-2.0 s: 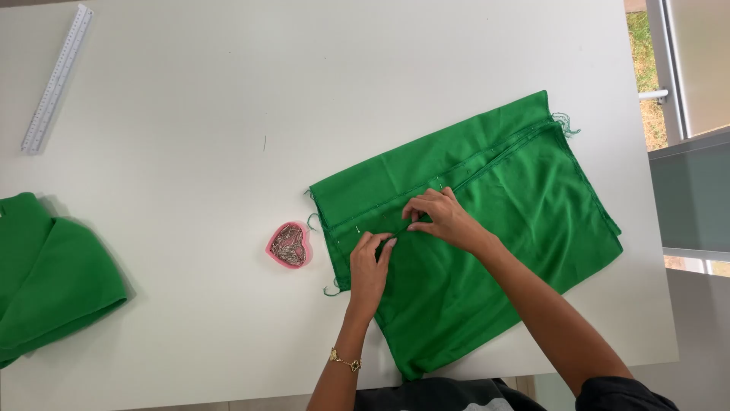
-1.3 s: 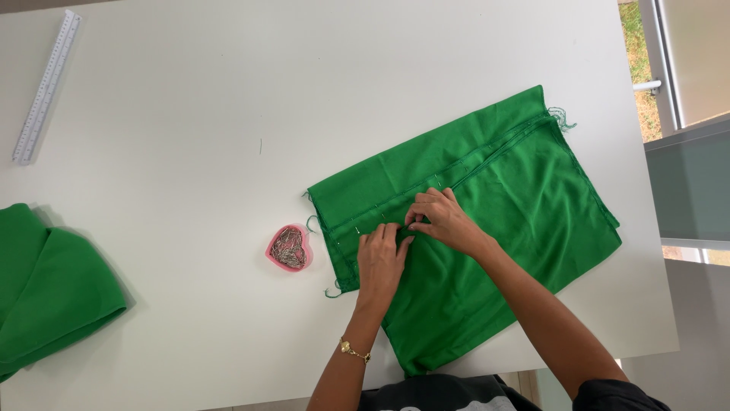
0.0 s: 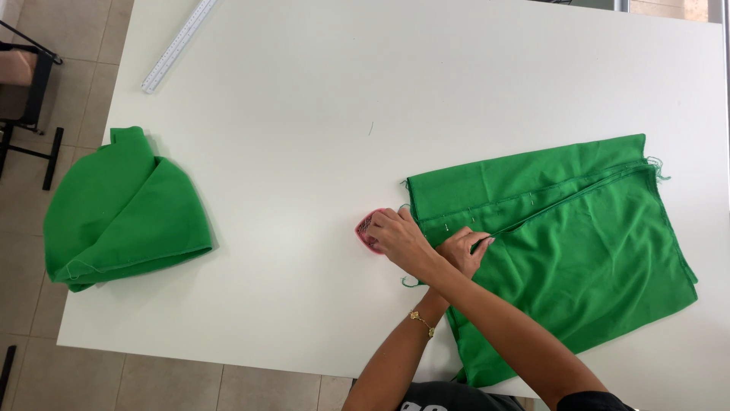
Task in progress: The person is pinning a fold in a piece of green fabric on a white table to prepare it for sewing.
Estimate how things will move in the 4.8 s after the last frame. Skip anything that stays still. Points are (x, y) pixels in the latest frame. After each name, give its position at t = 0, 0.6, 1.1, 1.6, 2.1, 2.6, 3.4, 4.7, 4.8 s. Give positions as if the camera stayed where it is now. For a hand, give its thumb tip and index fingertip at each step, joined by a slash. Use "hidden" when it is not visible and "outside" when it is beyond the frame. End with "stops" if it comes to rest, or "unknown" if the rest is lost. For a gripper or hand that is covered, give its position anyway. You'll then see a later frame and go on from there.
green fabric with pinned seam: (552, 251) (550, 253) (550, 252) (550, 252) (551, 252) (551, 252) (547, 252) (570, 252) (568, 252)
metal sewing pin: hidden hidden hidden hidden hidden hidden (514, 262) (490, 249) (489, 251)
right hand: (376, 245)/(374, 239) (373, 241)/(379, 239) (379, 236)/(376, 221) (377, 234)/(375, 226) (376, 236)/(375, 232) (372, 234)/(377, 234) (518, 264)/(522, 260) (493, 258)/(493, 258) (491, 261)/(492, 260)

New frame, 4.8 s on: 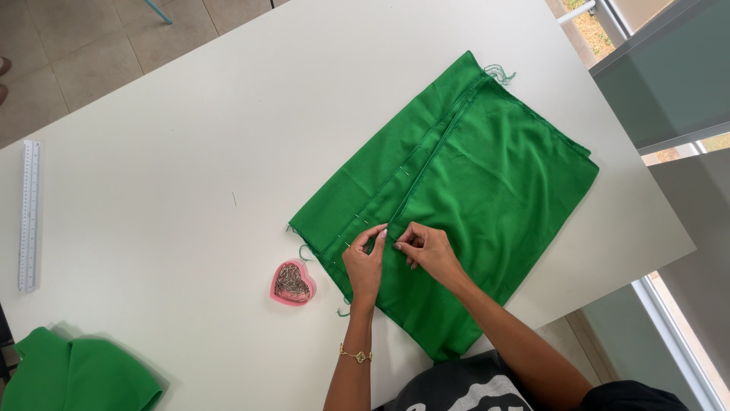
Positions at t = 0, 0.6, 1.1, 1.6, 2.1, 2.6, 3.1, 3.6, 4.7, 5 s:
green fabric with pinned seam: (451, 205) (448, 207) (442, 209) (449, 204) (448, 199) (447, 201) (448, 203) (447, 210) (437, 221) (424, 223)
left hand: (385, 231)/(387, 225) (383, 234)/(381, 223) (384, 236)/(381, 227) (386, 239)/(383, 230) (406, 215)/(400, 216) (403, 213)/(402, 215) (401, 213)/(401, 212) (400, 214)/(400, 214) (370, 281)/(371, 280) (364, 281)/(364, 281)
right hand: (399, 248)/(400, 247) (405, 228)/(406, 216) (396, 222)/(403, 214) (406, 215)/(409, 206) (405, 215)/(408, 204) (410, 212)/(412, 204) (413, 200)/(411, 188) (461, 133)/(463, 125) (420, 126)/(418, 125) (324, 234)/(319, 231)

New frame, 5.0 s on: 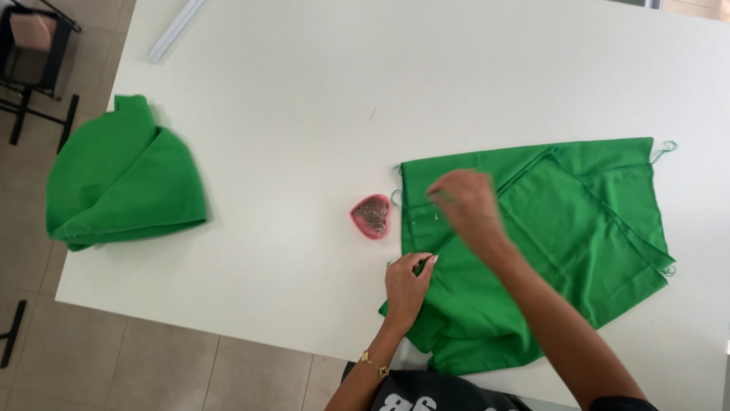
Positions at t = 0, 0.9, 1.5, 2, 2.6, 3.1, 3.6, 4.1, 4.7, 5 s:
green fabric with pinned seam: (527, 249) (511, 251) (518, 253) (522, 254) (512, 252) (512, 251) (513, 252) (514, 250) (528, 248) (531, 248)
metal sewing pin: hidden hidden hidden hidden (471, 227) (497, 254) (506, 254) (437, 259) (431, 266) (429, 263)
left hand: (434, 258)/(431, 258) (422, 264)/(408, 280) (429, 260)/(429, 260) (424, 262)/(418, 276) (432, 260)/(430, 260) (430, 259)/(428, 259) (428, 259)/(426, 259) (429, 258)/(428, 258) (432, 256)/(430, 255) (436, 260)/(435, 258)
right hand: (436, 196)/(436, 190) (373, 224)/(373, 215) (389, 212)/(388, 209) (380, 213)/(378, 211) (476, 231)/(473, 226) (501, 259)/(512, 233) (506, 257)/(509, 248) (439, 268)/(442, 251) (433, 275)/(442, 257) (432, 273)/(442, 252)

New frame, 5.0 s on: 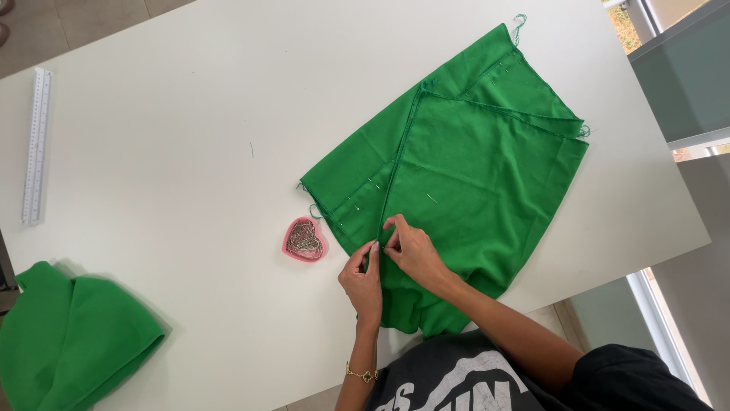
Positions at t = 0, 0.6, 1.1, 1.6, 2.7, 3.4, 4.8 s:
metal sewing pin: (431, 198) (431, 198) (431, 198) (431, 198) (431, 198) (431, 198) (395, 209)
left hand: (377, 244)/(376, 242) (374, 246)/(381, 247) (370, 245)/(374, 246) (392, 220)/(381, 221) (388, 213)/(382, 215) (390, 203)/(384, 204) (385, 206)/(384, 203)
right hand: (389, 253)/(386, 230) (387, 252)/(398, 239) (397, 247)/(404, 238) (429, 208)/(438, 201) (394, 203)/(393, 194) (393, 198)/(391, 189) (400, 211)/(396, 206)

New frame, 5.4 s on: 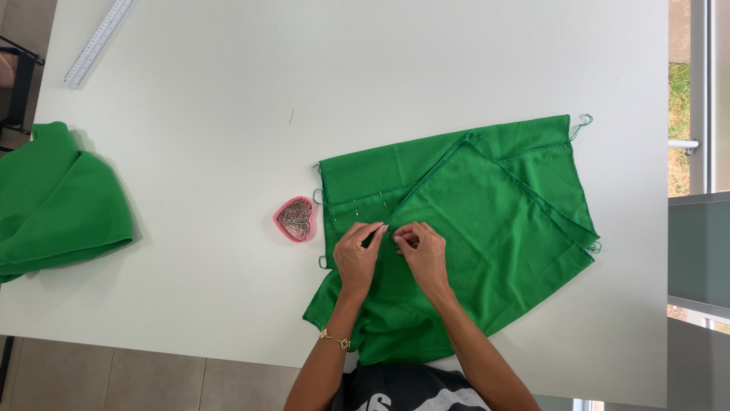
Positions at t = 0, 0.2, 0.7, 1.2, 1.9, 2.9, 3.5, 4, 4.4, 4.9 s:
green fabric with pinned seam: (453, 233) (453, 233) (453, 234) (452, 235) (451, 240) (443, 246) (436, 245) (438, 244) (435, 242) (432, 238)
left hand: (383, 226)/(383, 223) (388, 230)/(388, 228) (386, 226)/(385, 225) (382, 226)/(382, 224) (402, 235)/(405, 233) (371, 283)/(372, 281) (376, 274)/(370, 274) (360, 276)/(356, 278) (359, 275)/(355, 279) (364, 266)/(361, 261)
right hand: (395, 238)/(396, 235) (395, 238)/(397, 235) (394, 239)/(395, 236) (392, 241)/(398, 238) (420, 229)/(408, 219) (490, 225)/(494, 221) (458, 206)/(461, 201) (461, 181)/(462, 177) (456, 164)/(458, 163) (381, 257)/(383, 248)

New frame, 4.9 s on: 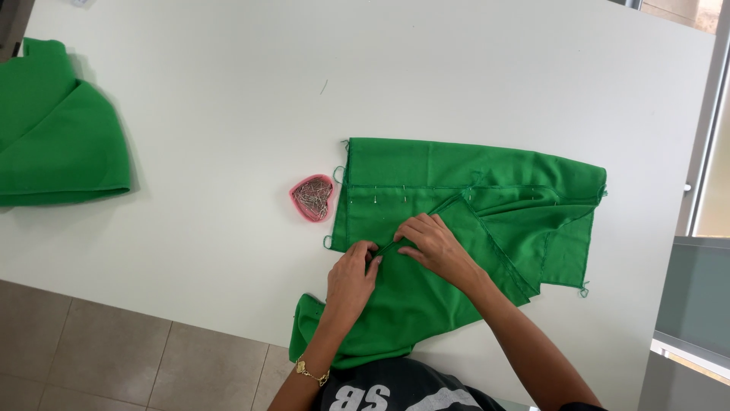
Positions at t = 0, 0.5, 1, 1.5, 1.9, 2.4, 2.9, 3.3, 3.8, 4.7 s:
left hand: (379, 257)/(376, 251) (383, 258)/(379, 255) (381, 256)/(383, 256) (391, 252)/(382, 253) (385, 250)/(382, 247) (382, 250)/(374, 260) (373, 260)/(371, 264) (373, 257)/(369, 265) (379, 250)/(369, 263) (380, 251)/(371, 258)
right hand: (397, 250)/(401, 241) (396, 249)/(402, 243) (393, 243)/(395, 240) (395, 241)/(400, 240) (346, 195)/(351, 188) (317, 198)/(314, 189) (312, 202)/(315, 196) (312, 202)/(317, 196) (316, 202)/(311, 188) (311, 190)/(306, 187)

